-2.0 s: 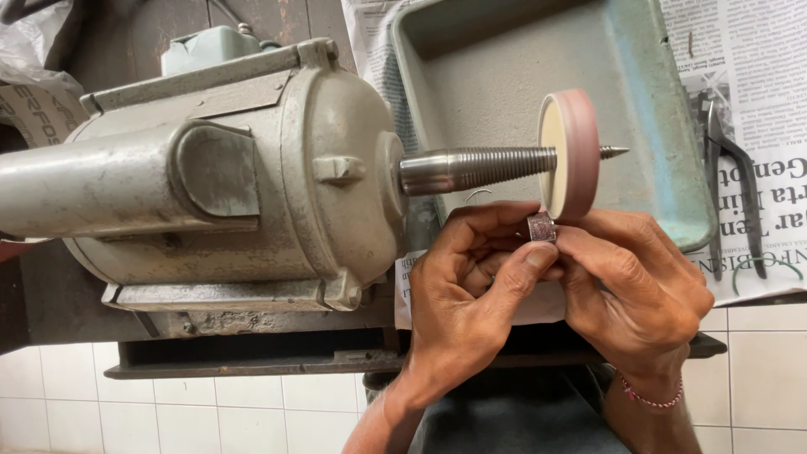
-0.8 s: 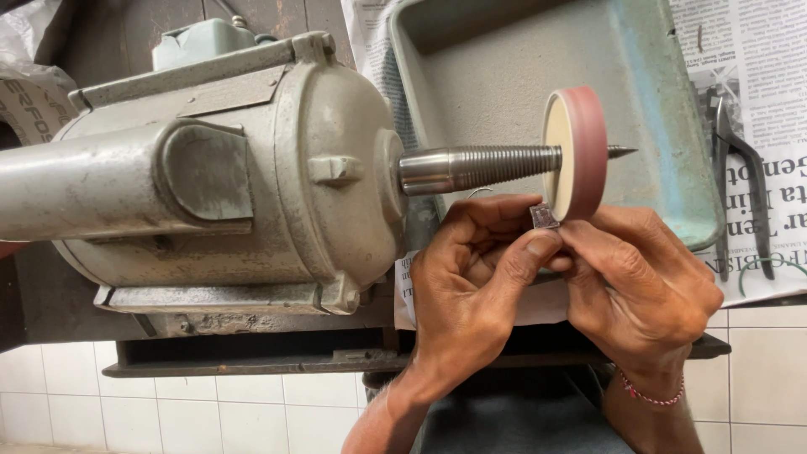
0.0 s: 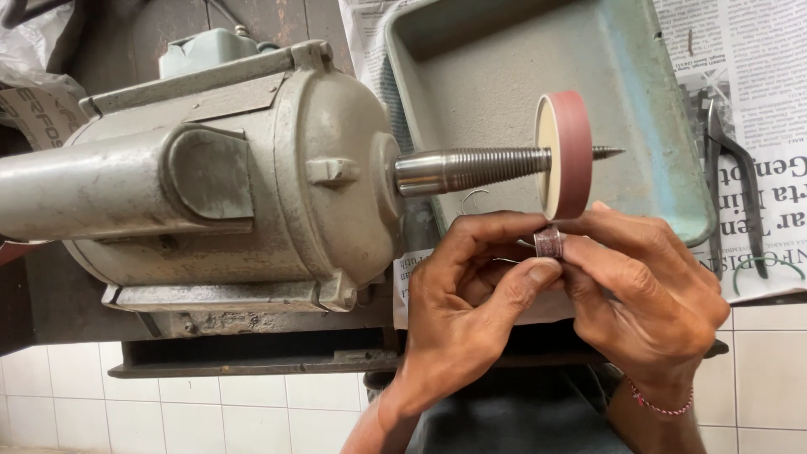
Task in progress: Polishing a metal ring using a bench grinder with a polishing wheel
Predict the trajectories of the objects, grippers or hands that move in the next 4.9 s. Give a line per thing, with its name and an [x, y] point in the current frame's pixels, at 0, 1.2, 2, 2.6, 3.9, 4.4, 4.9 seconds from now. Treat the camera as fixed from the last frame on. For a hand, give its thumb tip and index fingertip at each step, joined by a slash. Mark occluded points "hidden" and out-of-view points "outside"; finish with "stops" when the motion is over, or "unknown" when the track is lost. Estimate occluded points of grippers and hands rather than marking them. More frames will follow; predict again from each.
silver metal ring: [549, 243] [540, 218] [546, 238] [537, 225] [534, 210] [546, 245] [541, 232]
left hand: [547, 266]/[536, 225] [544, 241]/[531, 211] [548, 264]/[529, 225] [540, 250]/[523, 212] [538, 229]/[528, 206] [551, 267]/[532, 228] [543, 253]/[526, 219]
right hand: [573, 237]/[562, 242] [579, 218]/[558, 224] [578, 240]/[566, 244] [571, 228]/[559, 230] [585, 216]/[561, 219] [569, 247]/[564, 248] [567, 231]/[557, 235]

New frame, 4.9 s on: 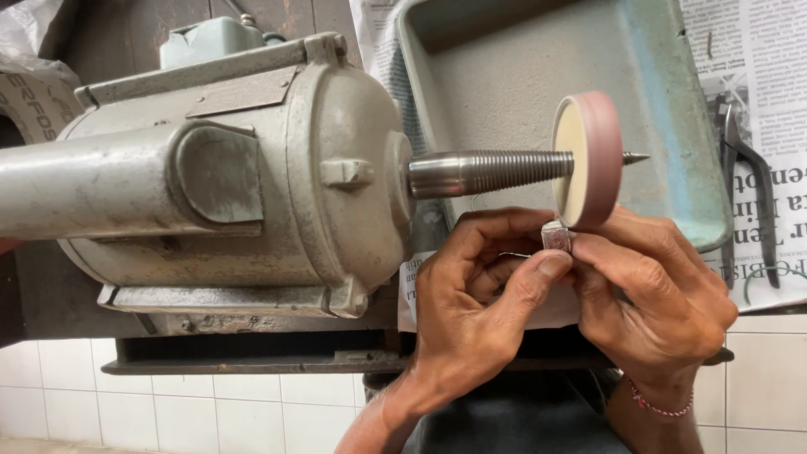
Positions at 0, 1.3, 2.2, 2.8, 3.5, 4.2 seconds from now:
silver metal ring: [556, 237] [550, 217] [565, 294] [562, 291] [552, 265] [548, 228]
left hand: [559, 259]/[541, 223] [553, 234]/[543, 208] [561, 319]/[555, 279] [545, 310]/[558, 266] [552, 288]/[539, 252] [544, 251]/[536, 216]
right hand: [583, 237]/[573, 241] [592, 220]/[572, 231] [594, 299]/[586, 300] [580, 312]/[582, 304] [590, 288]/[576, 270] [588, 233]/[572, 237]

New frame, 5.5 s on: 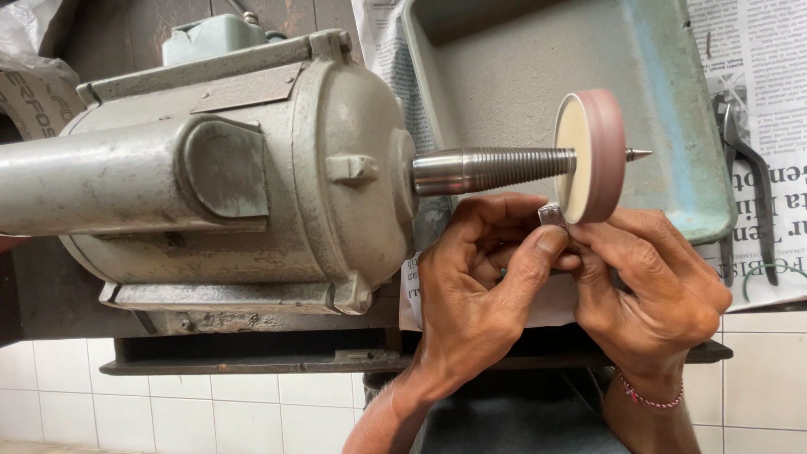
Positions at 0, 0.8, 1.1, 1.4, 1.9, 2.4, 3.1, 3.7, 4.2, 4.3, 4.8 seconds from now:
silver metal ring: [552, 216] [553, 218] [553, 217] [553, 215] [550, 212] [558, 233] [554, 227] [553, 220] [553, 216] stops
left hand: [552, 236]/[543, 208] [551, 237]/[542, 211] [554, 233]/[546, 211] [552, 232]/[544, 210] [553, 226]/[547, 209] [556, 253]/[544, 216] [553, 245]/[545, 210] [552, 239]/[546, 209] [552, 232]/[546, 209] [550, 232]/[547, 209] [547, 226]/[545, 206]
right hand: [594, 221]/[575, 226] [588, 227]/[577, 228] [589, 224]/[576, 225] [590, 222]/[578, 229] [595, 223]/[579, 227] [584, 238]/[577, 238] [593, 227]/[575, 229] [594, 224]/[577, 225] [591, 220]/[579, 230] [592, 225]/[578, 232] [589, 219]/[578, 228]

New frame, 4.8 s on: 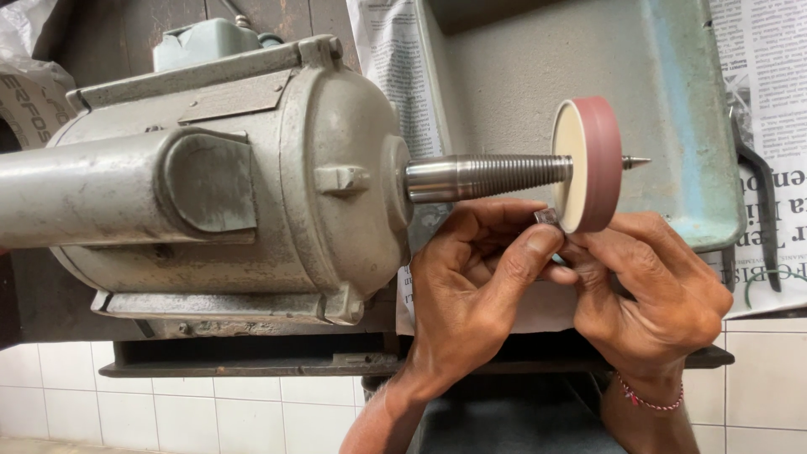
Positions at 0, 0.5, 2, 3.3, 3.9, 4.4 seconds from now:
silver metal ring: [547, 217] [553, 238] [548, 277] [548, 236] [549, 228] [549, 224]
left hand: [544, 234]/[542, 213] [545, 255]/[543, 229] [518, 273]/[562, 251] [547, 261]/[539, 220] [542, 251]/[541, 214] [545, 249]/[542, 212]
right hand: [587, 225]/[575, 235] [574, 262]/[568, 243] [579, 311]/[585, 287] [577, 246]/[573, 246] [582, 240]/[575, 244] [586, 234]/[572, 236]

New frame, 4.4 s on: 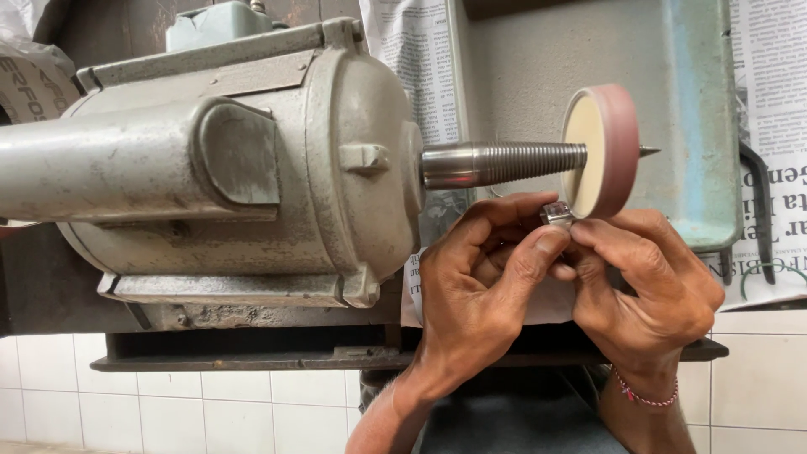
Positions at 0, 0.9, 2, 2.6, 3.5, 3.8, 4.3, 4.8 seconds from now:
silver metal ring: [557, 214] [556, 209] [552, 209] [546, 249] [558, 261] [557, 257] [544, 248] [561, 244]
left hand: [556, 237]/[552, 201] [553, 230]/[552, 198] [548, 224]/[552, 204] [545, 273]/[539, 236] [541, 274]/[545, 246] [554, 279]/[540, 253] [556, 268]/[536, 264] [550, 270]/[551, 256]
right hand: [592, 225]/[579, 227] [597, 222]/[580, 225] [578, 218]/[578, 227] [568, 270]/[564, 252] [574, 261]/[569, 243] [577, 259]/[567, 235] [578, 247]/[581, 246] [567, 255]/[568, 243]

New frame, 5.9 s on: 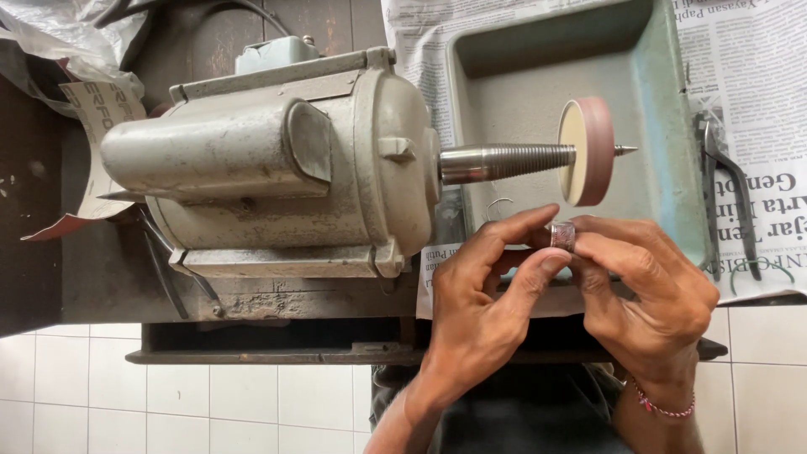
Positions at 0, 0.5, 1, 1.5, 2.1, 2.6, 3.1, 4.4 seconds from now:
silver metal ring: [562, 236] [564, 218] [561, 215] [559, 210] [563, 230] [559, 220] [557, 212] [557, 207]
left hand: [559, 256]/[550, 210] [563, 239]/[557, 206] [561, 232]/[554, 206] [556, 225]/[553, 203] [562, 245]/[556, 210] [558, 238]/[550, 206] [556, 228]/[550, 201] [557, 219]/[554, 203]
right hand: [578, 246]/[575, 243] [583, 223]/[581, 225] [588, 224]/[574, 222] [588, 217]/[574, 219] [579, 232]/[575, 232] [586, 224]/[575, 227] [593, 214]/[574, 220] [594, 217]/[577, 221]

